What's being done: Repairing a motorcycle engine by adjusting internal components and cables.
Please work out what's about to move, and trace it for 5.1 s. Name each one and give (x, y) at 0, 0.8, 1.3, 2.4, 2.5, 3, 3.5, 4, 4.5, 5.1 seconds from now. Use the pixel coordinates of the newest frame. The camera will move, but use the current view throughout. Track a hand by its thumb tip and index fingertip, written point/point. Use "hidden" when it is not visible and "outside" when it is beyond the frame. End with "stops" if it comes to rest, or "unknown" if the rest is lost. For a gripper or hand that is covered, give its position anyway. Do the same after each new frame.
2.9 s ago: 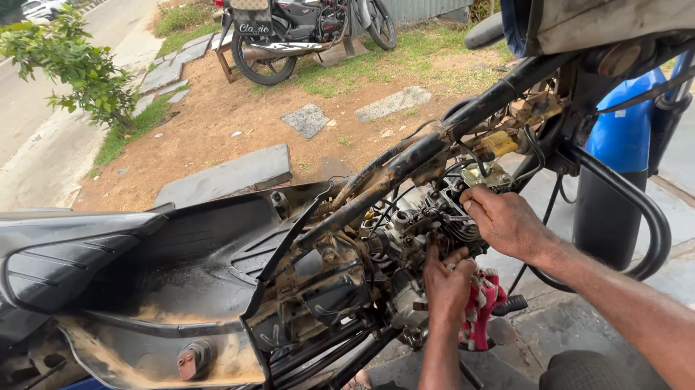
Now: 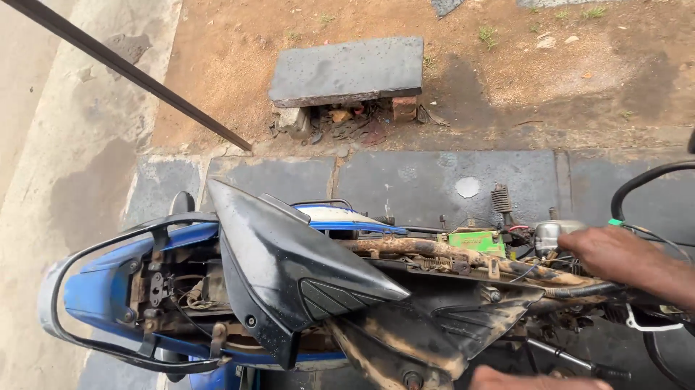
small metal wrench: hidden (595, 195) hidden (560, 255) (564, 258) (554, 257) (556, 257) stops
left hand: (574, 389)/(580, 352) (492, 242)/(482, 226) (483, 240)/(484, 217) (482, 241)/(476, 220) stops
right hand: (580, 253)/(571, 251) (591, 192)/(588, 182) (566, 242)/(560, 238) (583, 260)/(581, 256) (583, 264)/(580, 257) (578, 256)/(573, 256) (579, 262)/(578, 264) (567, 254)/(562, 254) (573, 250)/(575, 252) (559, 252)/(551, 245)

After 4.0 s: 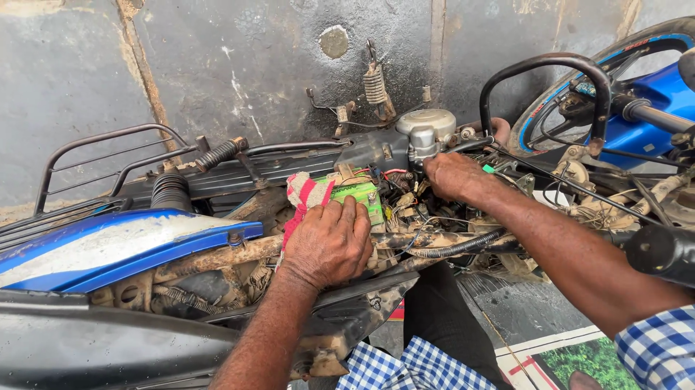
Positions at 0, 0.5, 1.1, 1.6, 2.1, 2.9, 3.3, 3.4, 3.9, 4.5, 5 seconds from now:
right hand: (441, 176)/(436, 172) (448, 177)/(449, 172) (434, 173)/(427, 162) (465, 185)/(456, 182) (428, 185)/(434, 186) (447, 201)/(447, 199) (446, 200)/(441, 198) (442, 201)/(438, 197) (452, 202)/(444, 203) (451, 203)/(444, 203) (452, 192)/(445, 187)

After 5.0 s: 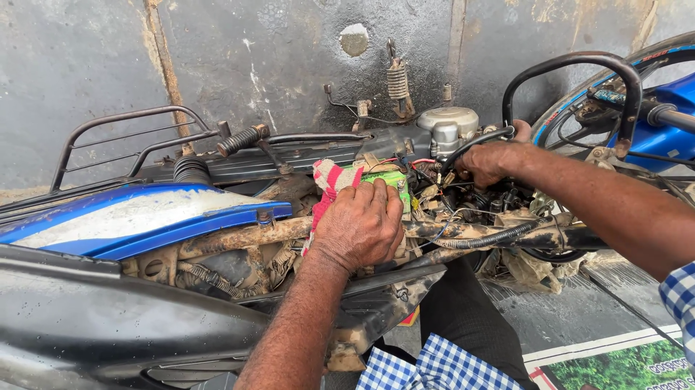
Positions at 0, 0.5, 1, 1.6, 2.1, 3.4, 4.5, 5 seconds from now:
right hand: (479, 185)/(471, 182) (478, 196)/(459, 200) (470, 201)/(465, 202) stops

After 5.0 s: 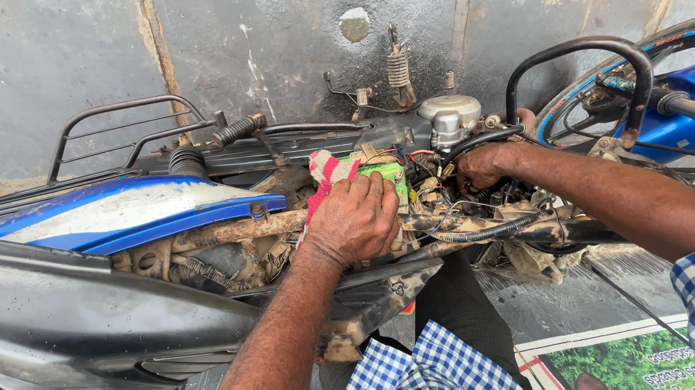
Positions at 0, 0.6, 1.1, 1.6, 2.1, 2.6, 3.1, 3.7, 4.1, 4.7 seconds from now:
right hand: (474, 191)/(465, 193) (474, 191)/(469, 189) (469, 193)/(465, 191) (471, 189)/(467, 189) (474, 193)/(463, 187) (474, 190)/(467, 188) (464, 187)/(467, 184) (459, 175)/(457, 168) (446, 168)/(457, 166) (471, 171)/(466, 165)

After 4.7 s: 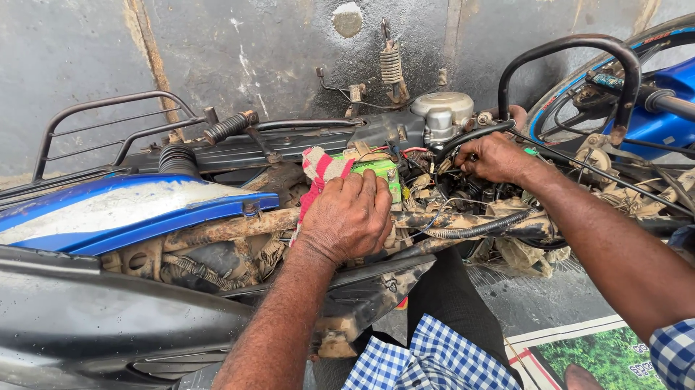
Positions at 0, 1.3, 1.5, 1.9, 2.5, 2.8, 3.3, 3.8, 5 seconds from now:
small metal wrench: (471, 158) hidden hidden hidden (455, 172) (450, 171) hidden hidden (454, 178)
right hand: (464, 169)/(459, 163) (470, 161)/(458, 138) (468, 166)/(453, 142) (463, 168)/(447, 144) (474, 174)/(473, 160) (463, 165)/(464, 158) (467, 165)/(461, 157) (453, 155)/(448, 153) (472, 161)/(464, 161)

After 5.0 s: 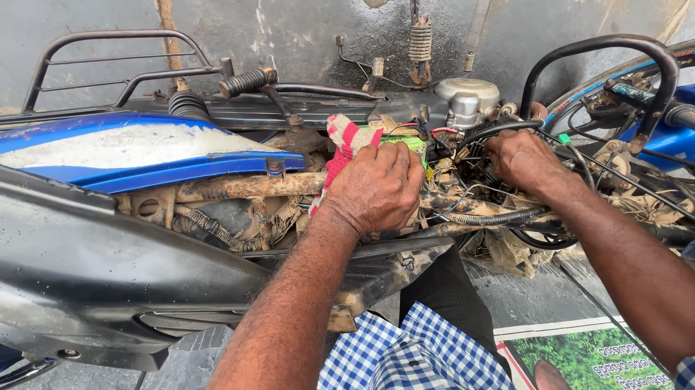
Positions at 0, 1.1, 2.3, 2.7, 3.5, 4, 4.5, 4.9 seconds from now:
right hand: (499, 154)/(490, 152) (487, 155)/(484, 151) (475, 154)/(481, 156) (503, 159)/(504, 153) (487, 171)/(467, 175) (488, 173)/(471, 178) (479, 172)/(474, 173) (476, 174)/(471, 171)

